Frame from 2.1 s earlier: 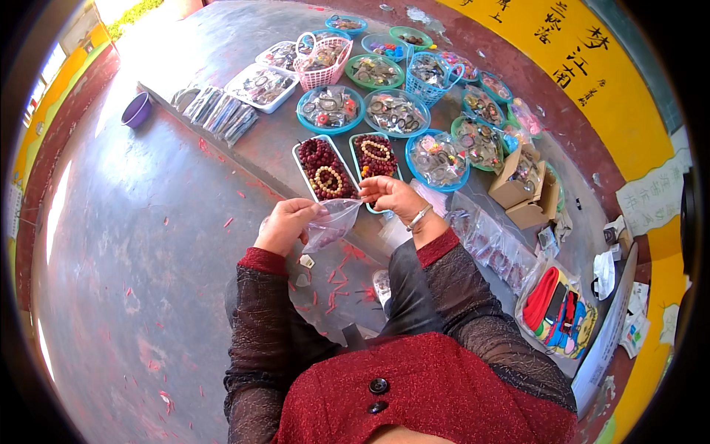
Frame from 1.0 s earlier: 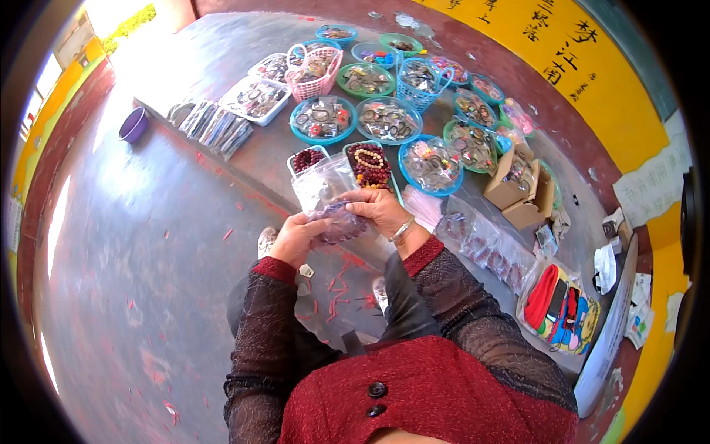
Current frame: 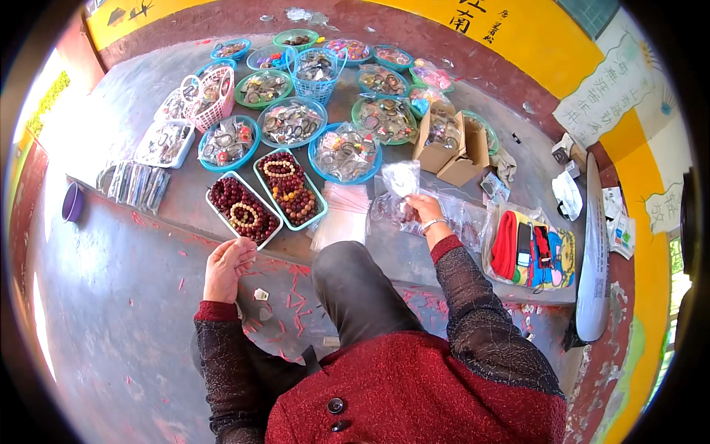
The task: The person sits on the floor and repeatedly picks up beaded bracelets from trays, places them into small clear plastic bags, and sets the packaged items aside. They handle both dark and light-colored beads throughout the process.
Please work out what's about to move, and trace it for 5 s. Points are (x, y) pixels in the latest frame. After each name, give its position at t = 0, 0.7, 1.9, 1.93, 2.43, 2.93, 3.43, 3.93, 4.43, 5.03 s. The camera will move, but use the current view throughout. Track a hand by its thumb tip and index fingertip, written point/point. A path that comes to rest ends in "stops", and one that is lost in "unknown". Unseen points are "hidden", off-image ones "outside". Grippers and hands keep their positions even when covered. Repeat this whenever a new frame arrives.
clear bag with dark bead bracelet: (399, 194) (384, 202) stops
clear zip bag: hidden hidden hidden hidden (348, 214) (348, 209) (299, 205) (255, 246) (260, 254) (265, 259)
left hand: (237, 242)/(247, 242) (254, 243)/(260, 244) (199, 239)/(207, 250) (199, 240)/(207, 250) (208, 241)/(216, 248) (214, 238)/(223, 248) (235, 237)/(238, 233) (232, 238)/(235, 236) (238, 241)/(242, 239) (243, 245)/(247, 242)
right hand: (406, 198)/(403, 198) (398, 205)/(399, 201) (350, 217)/(351, 213) (349, 221)/(349, 214) (360, 211)/(360, 206) (363, 213)/(362, 209) (311, 200)/(309, 199) (260, 231)/(258, 231) (265, 227)/(264, 232) (268, 235)/(268, 239)

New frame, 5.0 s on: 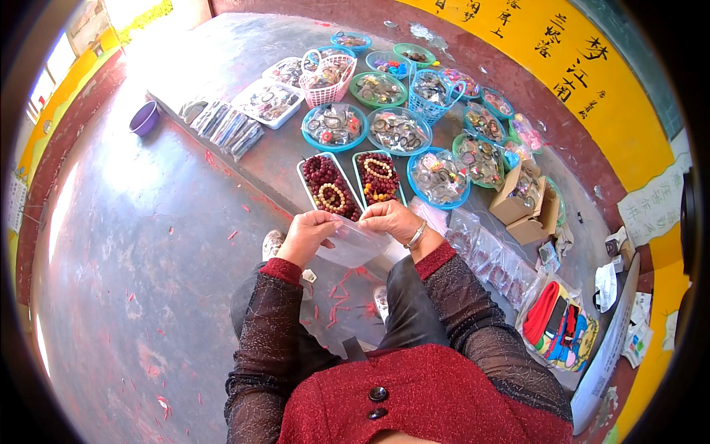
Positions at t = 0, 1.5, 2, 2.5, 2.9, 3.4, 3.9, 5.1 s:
clear zip bag: (352, 243) (352, 249) (354, 251) (353, 250) (350, 232) (351, 227) (344, 238) (328, 253)
left hand: (338, 223)/(341, 222) (338, 233)/(344, 229) (339, 232)/(344, 230) (341, 229)/(343, 227) (349, 223)/(342, 229) (338, 227)/(337, 232) (329, 233)/(332, 226) (312, 241)/(309, 245)
right hand: (364, 223)/(361, 226) (361, 234)/(357, 234) (362, 239)/(356, 238) (362, 239)/(357, 239) (351, 227)/(348, 228) (352, 223)/(350, 225) (352, 233)/(354, 229) (341, 211)/(340, 208)

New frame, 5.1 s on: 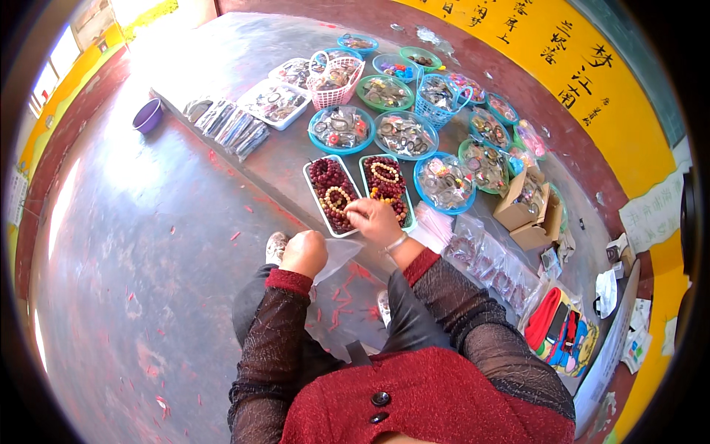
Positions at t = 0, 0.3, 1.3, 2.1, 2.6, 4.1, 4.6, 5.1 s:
clear zip bag: (335, 256) (343, 262) (343, 263) (353, 259) (349, 256) (337, 194) (334, 198) (331, 199)
cream bead bracelet: (337, 200) (337, 199) (356, 212) (356, 236) (353, 245) (357, 224) (353, 227) (351, 225)
left hand: (319, 244)/(316, 248) (327, 253)/(324, 256) (326, 247)/(326, 249) (336, 239)/(333, 244) (342, 242)/(338, 245) (341, 228)/(344, 221) stops
right hand: (350, 215)/(349, 212) (341, 197)/(341, 188) (364, 204)/(363, 198) (365, 231)/(361, 224) (359, 240)/(358, 234) (372, 214)/(359, 211) (369, 204)/(360, 211) (367, 204)/(362, 206)

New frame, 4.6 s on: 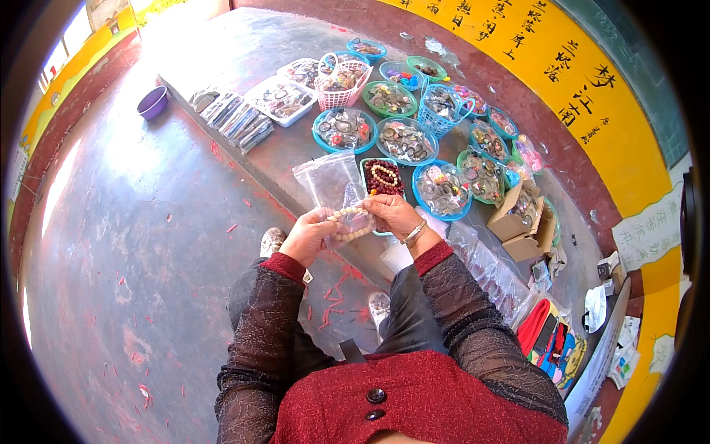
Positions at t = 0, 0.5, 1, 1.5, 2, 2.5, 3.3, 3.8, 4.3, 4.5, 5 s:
clear zip bag: (335, 194) (332, 195) (333, 205) (330, 209) (336, 209) (453, 209) (458, 245) stops
cream bead bracelet: (352, 223) (350, 221) (349, 221) (346, 215) (351, 215) (464, 231) (458, 253) stops
left hand: (339, 223)/(340, 216) (338, 218)/(343, 214) (337, 214)/(341, 213) (327, 207)/(334, 202) (333, 209)/(342, 199) (335, 219)/(342, 216) (340, 224)/(345, 224) (342, 226)/(345, 226) (344, 228)/(347, 228) stops
right hand: (368, 203)/(359, 209) (367, 202)/(362, 204) (365, 203)/(360, 204) (368, 195)/(360, 200) (373, 201)/(364, 201) (479, 224)/(474, 222) (467, 257)/(464, 259) (461, 263)/(460, 264) (458, 263)/(461, 258) (453, 263)/(453, 261) (448, 255)/(448, 255)

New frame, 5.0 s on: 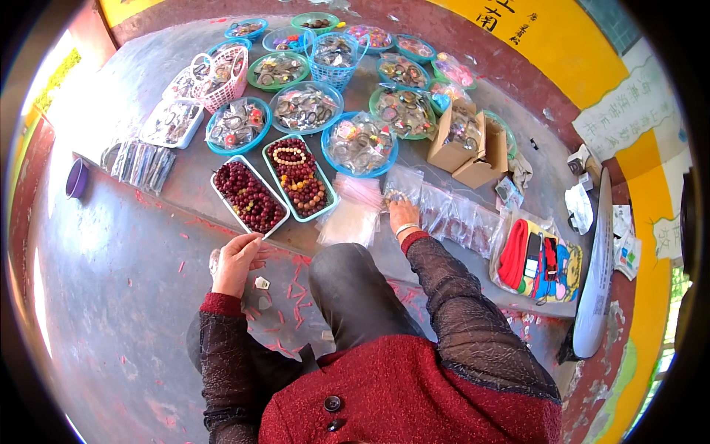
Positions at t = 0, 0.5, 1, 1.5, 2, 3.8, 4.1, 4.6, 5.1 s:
clear zip bag: hidden hidden hidden hidden (362, 205) (237, 236) (249, 230) (249, 245) (269, 256)
left hand: (255, 240)/(262, 238) (254, 239)/(260, 236) (254, 238)/(259, 236) (255, 239)/(261, 236) (256, 239)/(260, 235) (245, 229)/(248, 237) (246, 231)/(248, 238) (235, 241)/(228, 224) (256, 250)/(257, 249)
right hand: (394, 209)/(394, 208) (384, 208)/(385, 204) (374, 208)/(375, 203) (375, 207)/(375, 202) (378, 212)/(380, 210) (252, 238)/(250, 233) (260, 221)/(259, 223) (255, 245)/(256, 241) (264, 233)/(261, 229)

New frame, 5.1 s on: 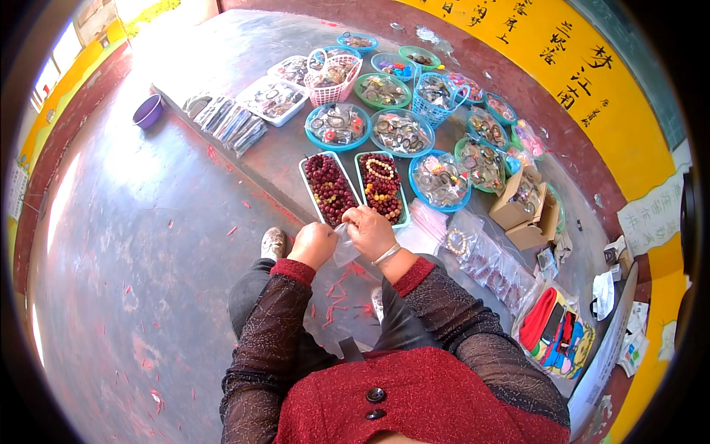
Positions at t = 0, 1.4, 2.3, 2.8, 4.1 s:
dark red bead bracelet: hidden hidden (331, 192) (334, 179) (352, 228)
left hand: (334, 237)/(333, 237) (326, 254)/(325, 255) (328, 251)/(326, 254) (328, 250)/(327, 253) (329, 238)/(328, 243)
right hand: (350, 224)/(348, 220) (321, 184)/(317, 170) (333, 191)/(337, 185) (332, 175)/(338, 171) (357, 228)/(350, 219)

